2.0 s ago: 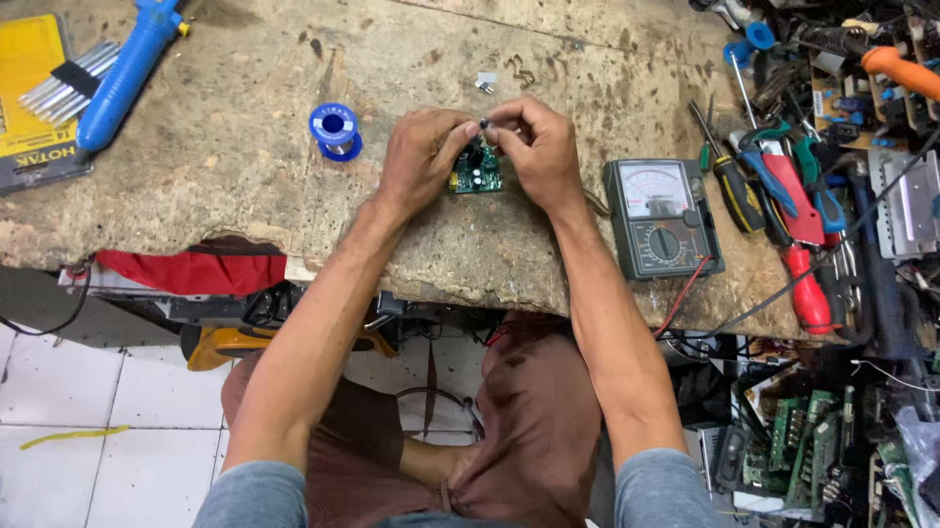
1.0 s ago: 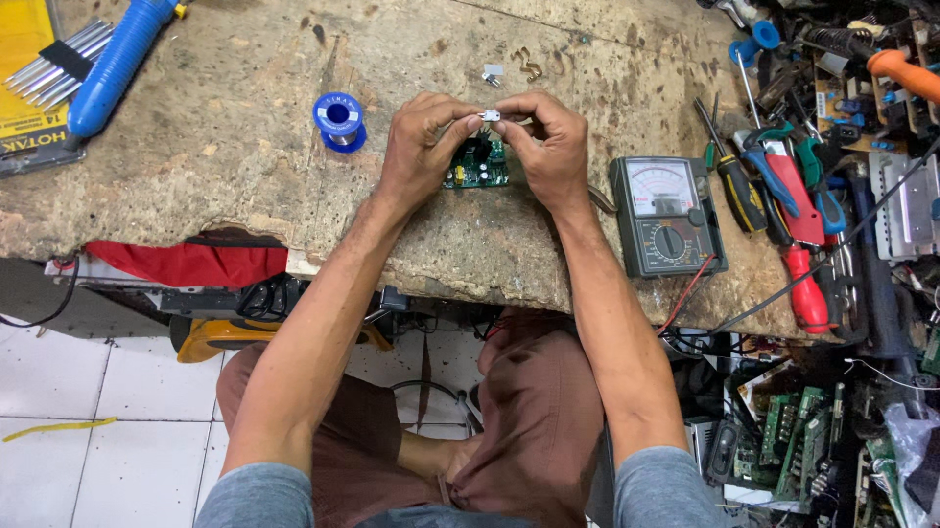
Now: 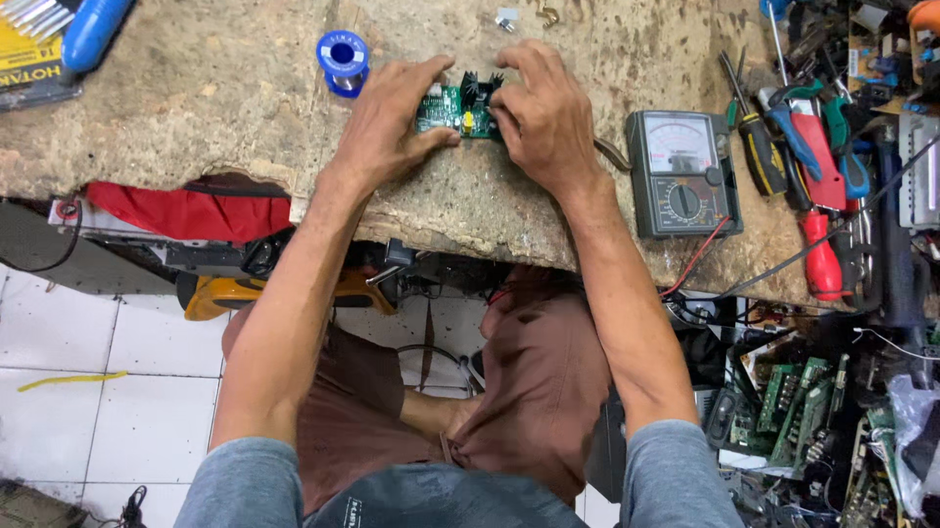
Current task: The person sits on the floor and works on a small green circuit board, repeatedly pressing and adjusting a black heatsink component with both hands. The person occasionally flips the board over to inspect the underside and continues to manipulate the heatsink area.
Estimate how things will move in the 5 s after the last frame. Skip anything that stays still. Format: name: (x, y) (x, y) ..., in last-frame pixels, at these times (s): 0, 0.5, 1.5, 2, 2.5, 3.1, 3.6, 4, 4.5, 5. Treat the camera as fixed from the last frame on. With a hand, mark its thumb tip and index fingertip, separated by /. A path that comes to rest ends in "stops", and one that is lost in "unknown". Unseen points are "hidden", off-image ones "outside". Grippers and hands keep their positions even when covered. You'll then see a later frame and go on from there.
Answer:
right hand: (493, 103)/(503, 107) (480, 95)/(492, 100) (476, 90)/(491, 98) (478, 93)/(490, 97) (484, 91)/(493, 93) (481, 91)/(493, 93) (485, 91)/(495, 93) (491, 88)/(496, 90) (485, 91)/(494, 88) (488, 84)/(486, 88)

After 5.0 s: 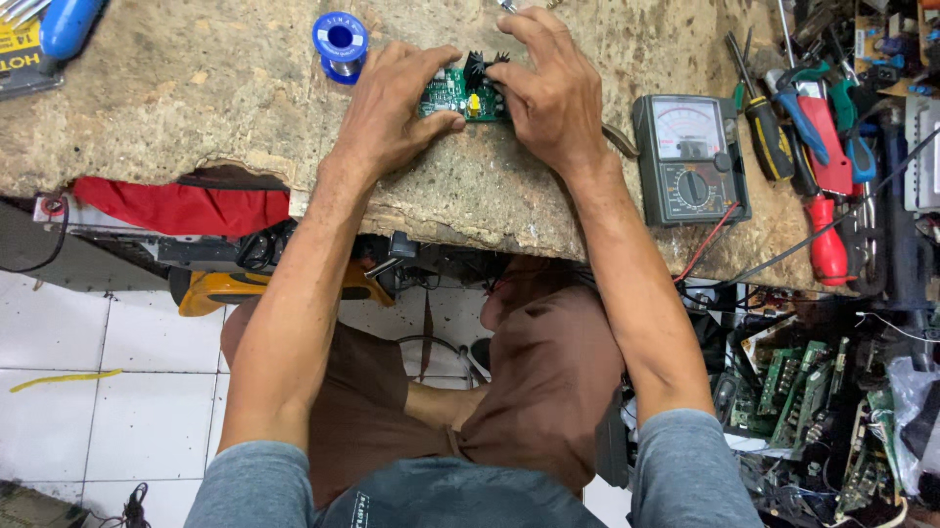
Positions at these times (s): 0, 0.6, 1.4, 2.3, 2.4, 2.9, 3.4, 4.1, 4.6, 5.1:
green circuit board with black heatsink: (467, 95) (471, 95) (470, 95) (471, 93) (472, 93) (470, 92) (474, 97) (488, 48) (475, 53) (471, 57)
left hand: (462, 126)/(458, 50) (463, 126)/(458, 49) (464, 126)/(462, 52) (466, 124)/(463, 53) (464, 125)/(463, 54) (462, 124)/(462, 53) (463, 116)/(465, 55) outside (385, 8)/(472, 2) (380, 10)/(467, 5)
right hand: (498, 67)/(495, 71) (504, 72)/(494, 81) (500, 70)/(500, 77) (504, 73)/(504, 76) (500, 70)/(503, 76) (502, 78)/(505, 63) (482, 131)/(496, 39) (490, 92)/(537, 29) (482, 94)/(514, 45) (481, 94)/(503, 51)

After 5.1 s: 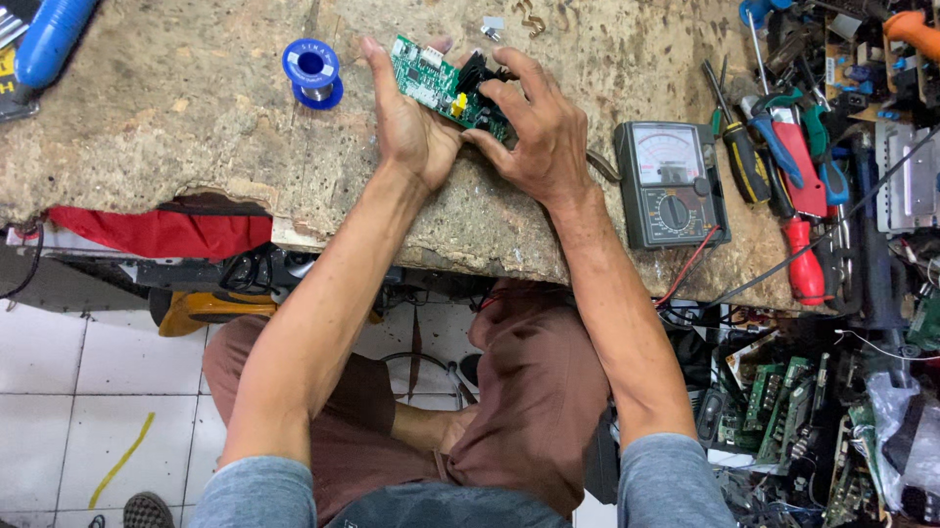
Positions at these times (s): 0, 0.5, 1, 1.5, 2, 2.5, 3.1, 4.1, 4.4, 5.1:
green circuit board with black heatsink: (451, 91) (451, 91) (450, 90) (452, 90) (451, 88) (452, 90) (464, 88) (473, 83) (476, 85) (478, 106)
small transistor with metal tab: hidden hidden hidden hidden (477, 84) (481, 81) (485, 79) (495, 74) (494, 76) (491, 92)
left hand: (360, 47)/(447, 40) (363, 46)/(448, 41) (362, 45)/(451, 40) (365, 44)/(450, 41) (360, 47)/(446, 42) (365, 46)/(448, 45) (396, 41)/(446, 31) (441, 55)/(452, 49) (417, 43)/(414, 23) (431, 62)/(440, 49)
right hand: (461, 127)/(482, 86) (459, 125)/(482, 89) (465, 119)/(482, 89) (466, 122)/(483, 91) (464, 127)/(488, 75) (464, 127)/(480, 81) (476, 116)/(503, 63) (492, 111)/(524, 43) (498, 114)/(518, 52) (493, 128)/(508, 69)

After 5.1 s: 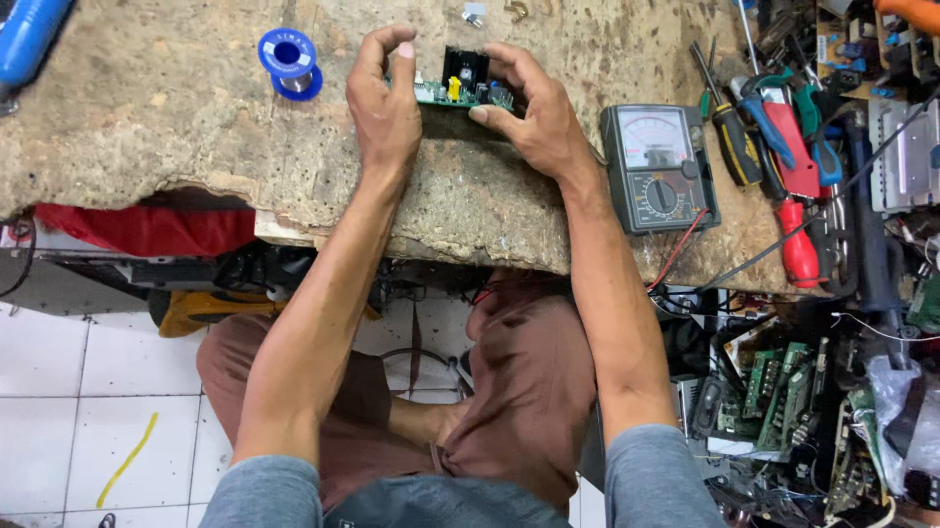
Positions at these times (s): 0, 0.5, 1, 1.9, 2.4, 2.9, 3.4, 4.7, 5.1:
left hand: (403, 45)/(413, 32) (410, 49)/(421, 39) (438, 128)/(439, 68) (436, 126)/(437, 63) (435, 123)/(436, 60) (440, 123)/(441, 56) (436, 127)/(434, 61) (439, 128)/(436, 60) (435, 130)/(433, 70)
right hand: (470, 112)/(482, 50) (473, 115)/(482, 45) (471, 129)/(482, 47) (459, 126)/(462, 85) (463, 126)/(462, 79) (472, 125)/(462, 76) (465, 127)/(457, 80) (462, 131)/(467, 70) (483, 89)/(508, 33)

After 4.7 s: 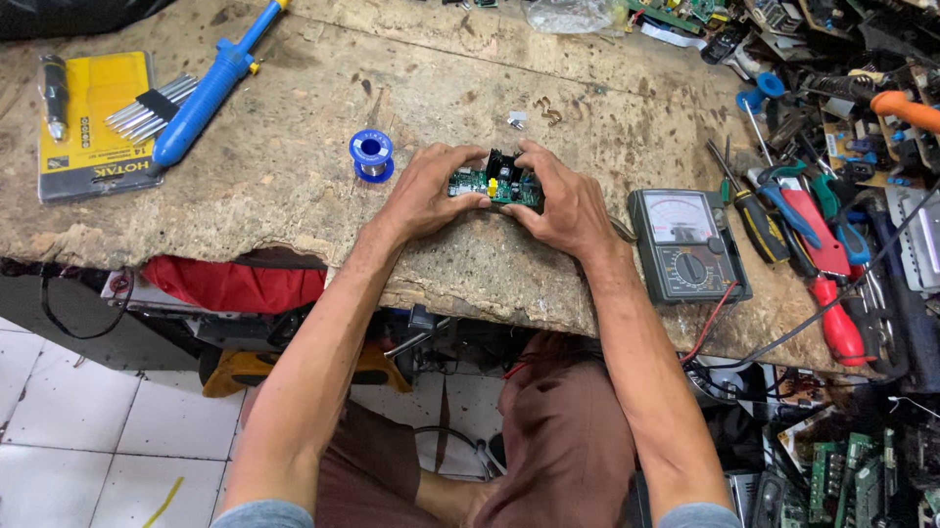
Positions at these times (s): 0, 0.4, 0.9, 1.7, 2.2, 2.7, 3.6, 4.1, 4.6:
small metal spring clip: (551, 114) (551, 114) (551, 114) (551, 114) (551, 114) (552, 115) (531, 164) (513, 168) (501, 175)
left hand: (488, 205)/(488, 154) (484, 207)/(485, 161) (485, 179)/(482, 143) (486, 199)/(483, 155) (484, 211)/(487, 157) (482, 210)/(487, 155) (488, 195)/(489, 154) (491, 190)/(495, 158) (487, 183)/(488, 173)
right hand: (507, 208)/(514, 161) (526, 176)/(548, 134) (518, 187)/(521, 157) (531, 196)/(519, 169) (610, 139)/(607, 139) (550, 122)/(554, 112) (533, 171)/(539, 153) (532, 169)/(532, 163) (512, 184)/(512, 182)

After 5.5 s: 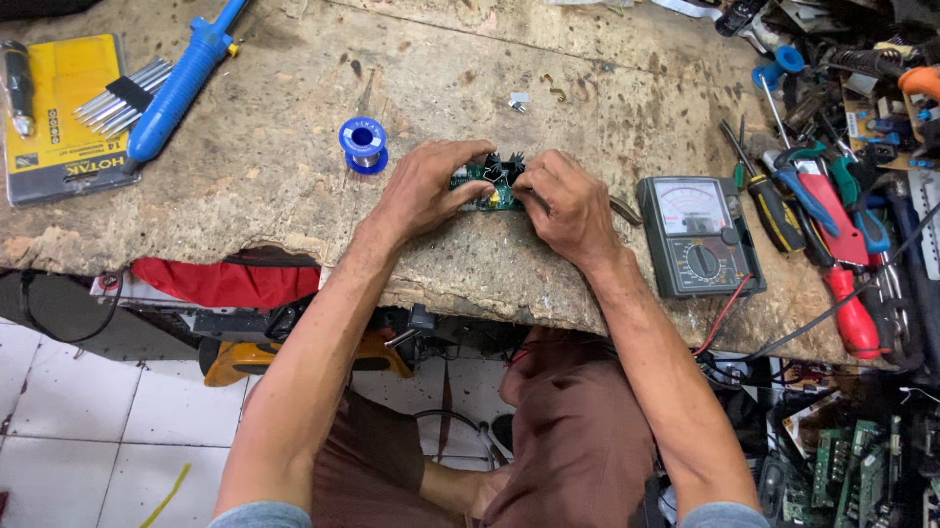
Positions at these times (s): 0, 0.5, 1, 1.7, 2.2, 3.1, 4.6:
left hand: (491, 187)/(497, 148) (494, 186)/(498, 148) (497, 188)/(501, 146) (508, 187)/(509, 158) (506, 183)/(509, 157) (509, 187)/(509, 164) (513, 193)/(510, 163)
right hand: (514, 187)/(518, 189) (515, 186)/(520, 188) (518, 186)/(522, 188) (524, 187)/(525, 184) (520, 180)/(535, 171) (521, 182)/(527, 173) (518, 182)/(534, 180)

